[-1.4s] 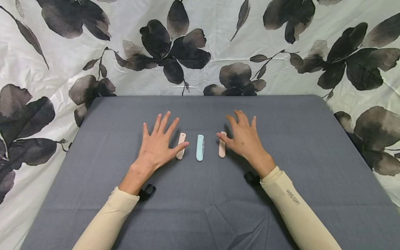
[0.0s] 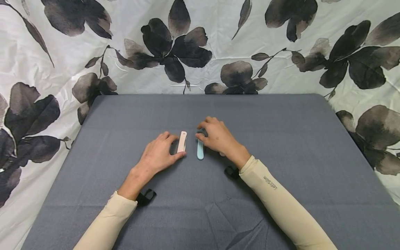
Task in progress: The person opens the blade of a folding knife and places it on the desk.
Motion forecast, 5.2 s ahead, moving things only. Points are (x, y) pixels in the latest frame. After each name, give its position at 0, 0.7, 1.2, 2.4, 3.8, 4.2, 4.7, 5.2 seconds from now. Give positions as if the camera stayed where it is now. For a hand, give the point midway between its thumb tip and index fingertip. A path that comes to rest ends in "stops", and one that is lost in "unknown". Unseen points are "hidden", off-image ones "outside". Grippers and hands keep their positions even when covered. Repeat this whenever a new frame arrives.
pink folding knife: (182, 144) (182, 144) (182, 144) (182, 131) (177, 132) (178, 131) (179, 134) (180, 137)
left hand: (186, 146) (186, 151) (186, 151) (186, 136) (181, 131) (182, 131) (182, 134) (184, 137)
right hand: (201, 133) (192, 136) (189, 137) (188, 125) (191, 132) (193, 135) (199, 126) (200, 119)

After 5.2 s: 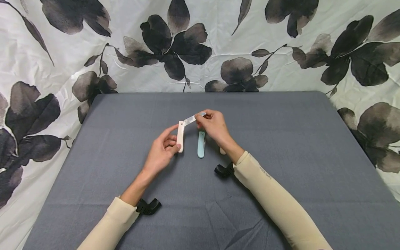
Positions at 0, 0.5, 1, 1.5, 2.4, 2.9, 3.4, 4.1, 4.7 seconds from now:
pink folding knife: (181, 135) (185, 129) (186, 128) (186, 132) (184, 138) (181, 139) (181, 140) (185, 139) (185, 139)
left hand: (184, 136) (186, 137) (186, 138) (186, 139) (183, 148) (181, 149) (182, 150) (185, 146) (201, 149)
right hand: (200, 117) (196, 113) (193, 112) (192, 110) (189, 115) (187, 118) (187, 119) (191, 121) (204, 126)

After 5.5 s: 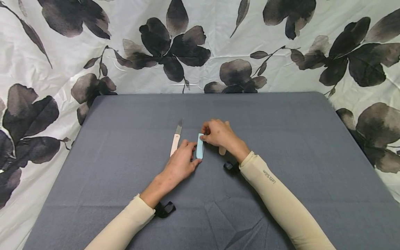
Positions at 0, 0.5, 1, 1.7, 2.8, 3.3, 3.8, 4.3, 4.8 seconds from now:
light blue folding knife: (200, 146) (199, 143) (197, 136) (196, 134) (195, 136) stops
left hand: (204, 153) (202, 146) (201, 141) (199, 137) stops
right hand: (206, 136) (204, 132) (202, 126) (201, 126) (204, 129) (202, 128) (203, 129) (206, 129) (209, 129)

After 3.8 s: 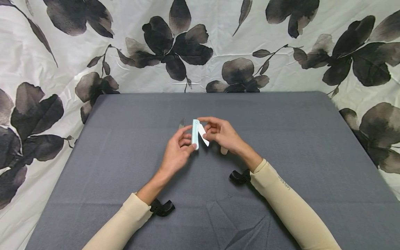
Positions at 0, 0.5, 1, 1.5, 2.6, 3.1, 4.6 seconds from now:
left hand: (200, 136) (199, 137) (200, 138) (200, 138) (200, 143) (199, 142) (203, 146)
right hand: (205, 128) (207, 128) (210, 128) (213, 125) (215, 118) (216, 114) (211, 115)

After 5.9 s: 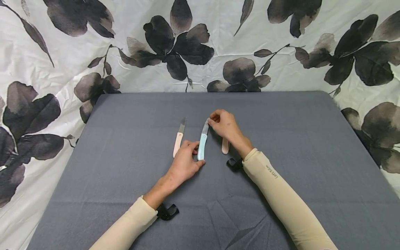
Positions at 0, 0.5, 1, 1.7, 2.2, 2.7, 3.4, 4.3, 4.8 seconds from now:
light blue folding knife: (202, 143) (201, 144) (204, 129) stops
pink folding knife: (226, 145) (226, 145) (226, 145) (225, 141) (224, 142) (223, 145) (220, 136) stops
left hand: (207, 153) (206, 153) (211, 149) (225, 150) (227, 151) (226, 152) (225, 141) stops
right hand: (214, 119) (212, 123) (222, 122) (229, 128) (232, 132) (232, 134) (227, 128) stops

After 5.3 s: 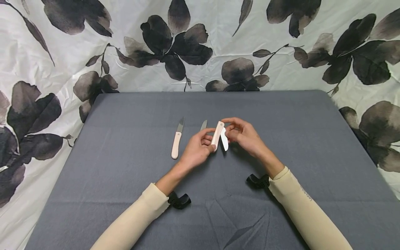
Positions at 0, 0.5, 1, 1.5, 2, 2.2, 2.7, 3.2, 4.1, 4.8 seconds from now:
pink folding knife: (217, 136) (215, 131) (214, 132) (214, 135) (215, 138) (216, 138) (218, 140) (219, 140) (222, 141) (222, 145)
left hand: (221, 139) (219, 134) (218, 135) (218, 139) (219, 142) (220, 143) (222, 145) (223, 146) (226, 150) (227, 154)
right hand: (229, 128) (228, 136) (229, 137) (235, 130) (237, 124) (236, 122) (234, 119) (233, 118) (234, 117) (233, 122)

